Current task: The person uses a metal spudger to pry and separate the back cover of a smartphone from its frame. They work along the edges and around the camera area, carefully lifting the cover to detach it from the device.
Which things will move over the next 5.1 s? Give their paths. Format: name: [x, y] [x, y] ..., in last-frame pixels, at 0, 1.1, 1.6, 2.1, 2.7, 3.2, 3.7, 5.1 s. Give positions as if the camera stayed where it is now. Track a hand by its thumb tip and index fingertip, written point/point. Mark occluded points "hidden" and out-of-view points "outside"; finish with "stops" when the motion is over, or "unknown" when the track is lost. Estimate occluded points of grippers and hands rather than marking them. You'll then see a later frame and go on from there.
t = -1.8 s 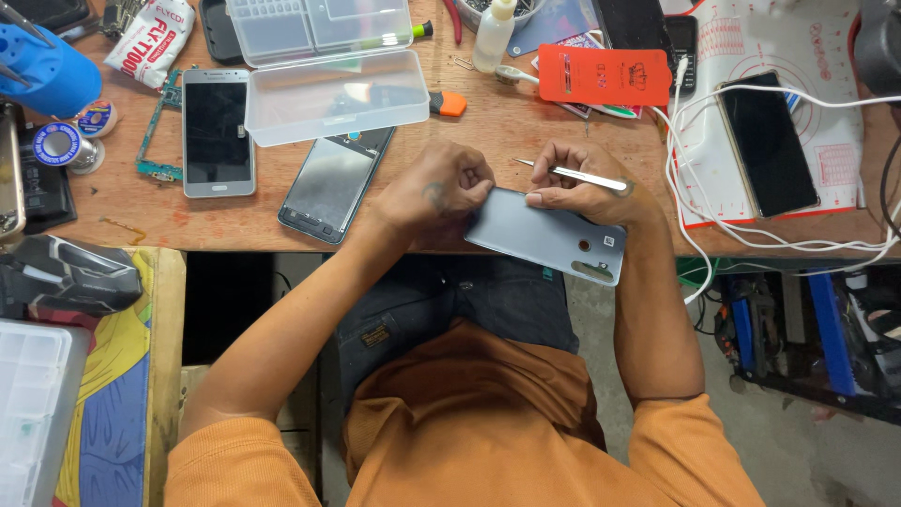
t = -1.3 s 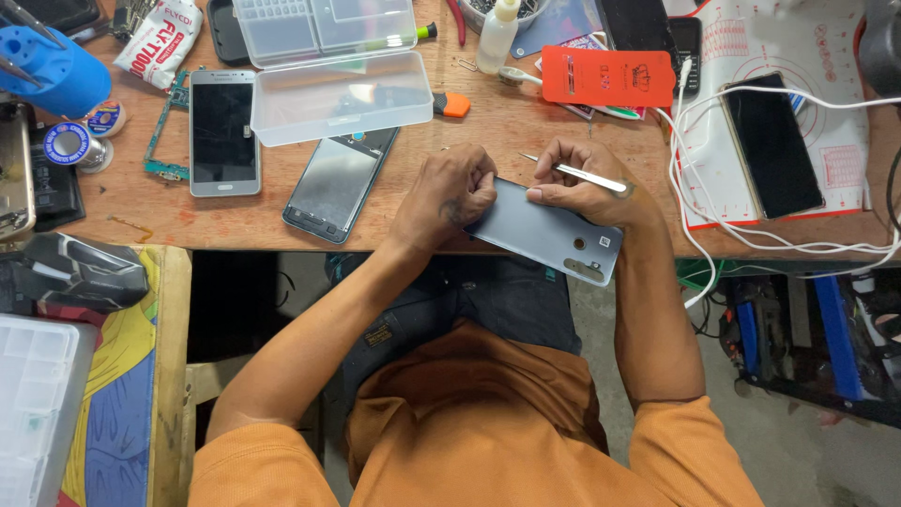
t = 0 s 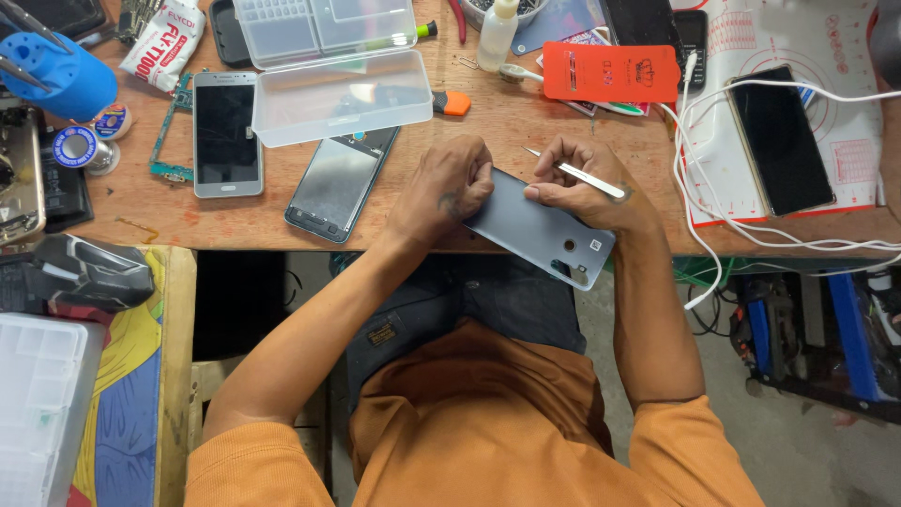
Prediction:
gray phone back cover: [539, 228] [533, 227] [533, 226] [534, 223] [520, 220] [465, 243] [449, 208] [445, 187]
thin metal spudger: [576, 173] [574, 180] [574, 176] [578, 174] [572, 180] [558, 166] [540, 187] [537, 247]
left hand: [489, 175]/[481, 169] [484, 176]/[476, 175] [486, 175]/[476, 171] [483, 159]/[474, 155] [484, 160]/[481, 154] [471, 163]/[486, 164] [507, 214]/[494, 184] [481, 238]/[505, 202]
right hand: [528, 194]/[541, 175] [524, 196]/[539, 178] [524, 193]/[540, 176] [527, 188]/[542, 174] [522, 187]/[539, 169] [548, 151]/[552, 147] [518, 177]/[535, 176] [522, 223]/[537, 238]

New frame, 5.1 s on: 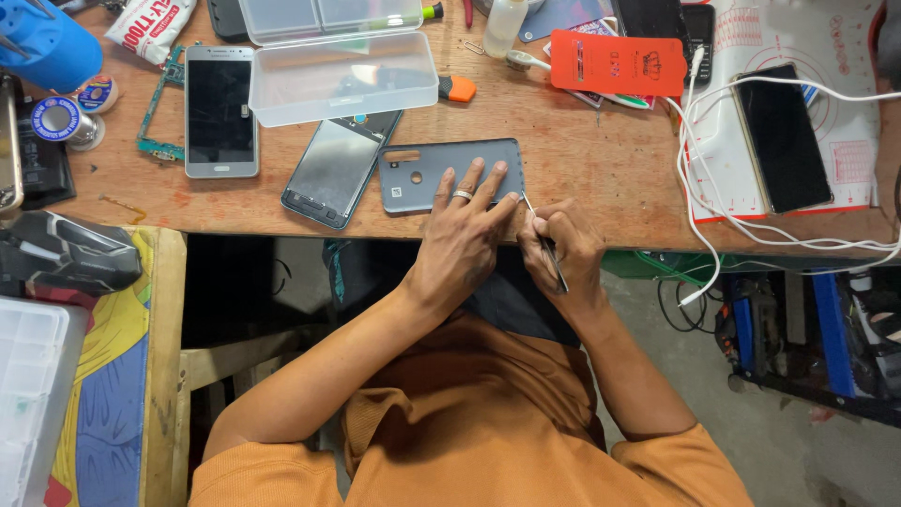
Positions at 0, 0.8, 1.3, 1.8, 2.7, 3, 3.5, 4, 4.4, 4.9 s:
thin metal spudger: [545, 242] [553, 242] [546, 238] [561, 237] [549, 235] [554, 239] [551, 237] [561, 234] [553, 230] [553, 226]
left hand: [486, 230]/[513, 194] [496, 226]/[512, 196] [492, 228]/[510, 195] [498, 226]/[513, 194] [498, 225]/[510, 194] [499, 224]/[510, 195] [499, 224]/[511, 196] [502, 200]/[505, 185] [505, 200]/[510, 169] [503, 202]/[509, 169]
right hand: [530, 217]/[546, 233] [533, 216]/[551, 229] [529, 213]/[544, 222] [540, 212]/[558, 227] [529, 211]/[545, 219] [532, 212]/[549, 225] [533, 211]/[549, 219] [540, 211]/[553, 218] [534, 208]/[550, 217] [530, 204]/[544, 210]

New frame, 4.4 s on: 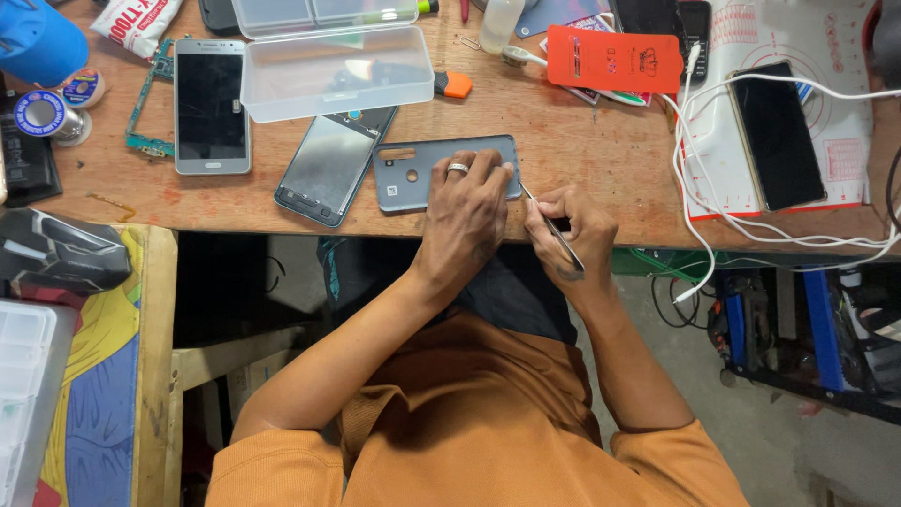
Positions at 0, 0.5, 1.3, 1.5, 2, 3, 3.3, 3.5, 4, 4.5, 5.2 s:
thin metal spudger: [550, 225] [550, 221] [548, 221] [553, 227] [550, 217] [546, 218] [545, 215] [546, 210] [549, 218] [545, 209] [629, 214]
left hand: [502, 195]/[507, 164] [500, 197]/[506, 164] [499, 197]/[507, 162] [498, 197]/[506, 164] [499, 198]/[506, 163] [499, 199]/[508, 163] [501, 200]/[507, 165] [501, 201]/[508, 166] [500, 197]/[508, 164] [499, 201]/[505, 166] [521, 204]/[502, 213]
right hand: [531, 203]/[547, 212] [528, 199]/[542, 205] [529, 198]/[541, 205] [534, 202]/[548, 211] [529, 196]/[542, 202] [529, 194]/[540, 198] [525, 194]/[537, 193] [524, 191]/[539, 192] [529, 194]/[542, 200] [525, 188]/[537, 194] [614, 209]/[627, 205]

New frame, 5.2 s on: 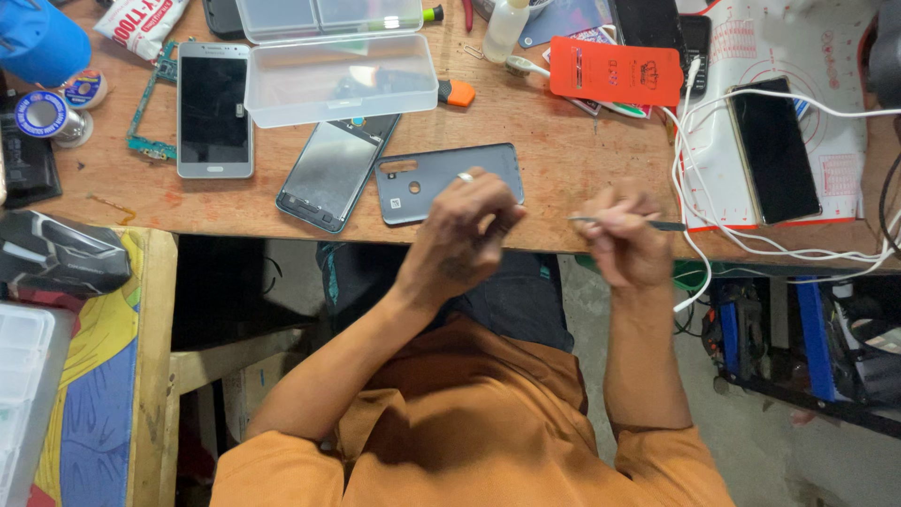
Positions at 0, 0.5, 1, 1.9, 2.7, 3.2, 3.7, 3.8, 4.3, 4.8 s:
thin metal spudger: [626, 223] [566, 205] [546, 214] [554, 214] [545, 214] [547, 206] [545, 209] [547, 206] stops
left hand: [521, 211]/[502, 220] [516, 255]/[533, 239] [501, 199]/[498, 156] stops
right hand: [612, 217]/[625, 214] [546, 194]/[548, 188] [530, 199]/[545, 202] [539, 196]/[554, 202] [530, 198]/[541, 201] [533, 193]/[546, 198] [530, 196]/[542, 197] [531, 192]/[545, 193] stops

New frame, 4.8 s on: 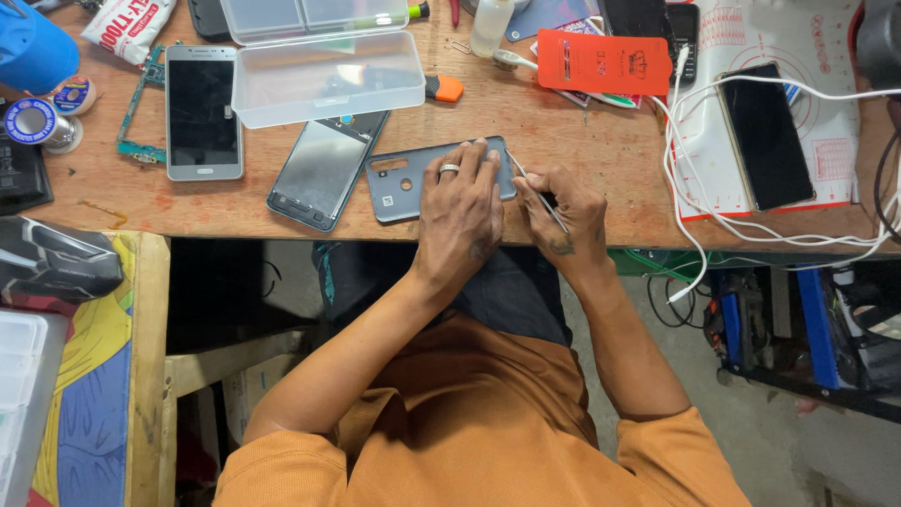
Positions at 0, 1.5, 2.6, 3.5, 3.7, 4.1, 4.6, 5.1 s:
thin metal spudger: [539, 194] [544, 201] [541, 203] [562, 201] [588, 192] [543, 203] [541, 193] [556, 172]
left hand: [495, 194]/[491, 151] [495, 197]/[495, 155] [493, 196]/[494, 154] [492, 199]/[491, 186] [490, 199]/[493, 177] [487, 202]/[489, 150] stops
right hand: [518, 183]/[533, 183] [526, 185]/[541, 187] [525, 186]/[537, 187] [547, 183]/[563, 197] [573, 172]/[591, 186] [526, 186]/[538, 188] [521, 176]/[532, 177] [530, 165]/[541, 170]

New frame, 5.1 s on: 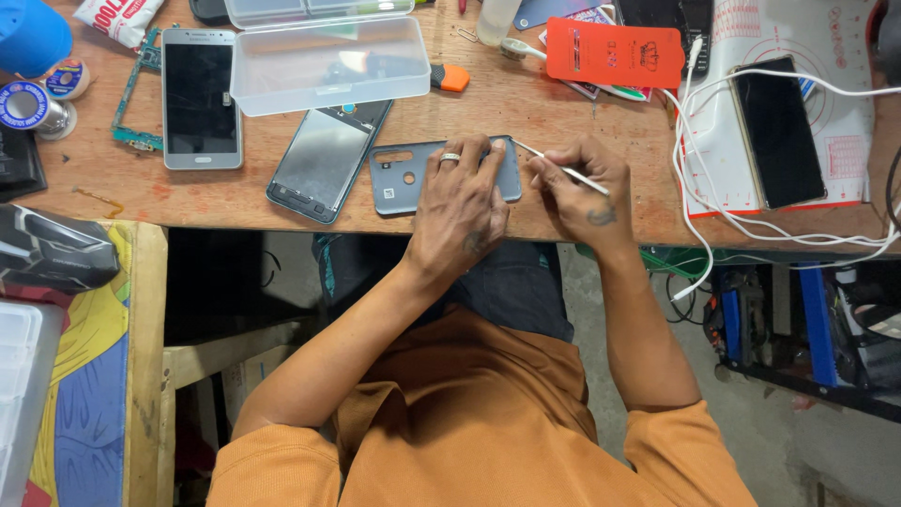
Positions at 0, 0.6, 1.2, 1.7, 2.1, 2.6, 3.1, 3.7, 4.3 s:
gray phone back cover: [445, 175] [443, 174] [457, 155] [452, 156] [452, 155] [453, 156] [451, 153] [452, 155] [454, 162]
thin metal spudger: [562, 168] [573, 220] [564, 241] [555, 238] [554, 228] [584, 234] [549, 236] [554, 237] [581, 239]
left hand: [491, 194]/[496, 145] [507, 208]/[483, 212] [501, 225]/[507, 200] [504, 222]/[503, 206] [507, 217]/[504, 203] [503, 216]/[505, 199] [502, 219]/[504, 196] [500, 220]/[503, 197] [513, 207]/[503, 179]
right hand: [536, 160]/[547, 165] [553, 206]/[570, 214] [544, 221]/[562, 227] [538, 217]/[556, 228] [534, 213]/[554, 223] [568, 219]/[586, 229] [532, 214]/[549, 227] [535, 216]/[556, 232] [559, 222]/[579, 233]

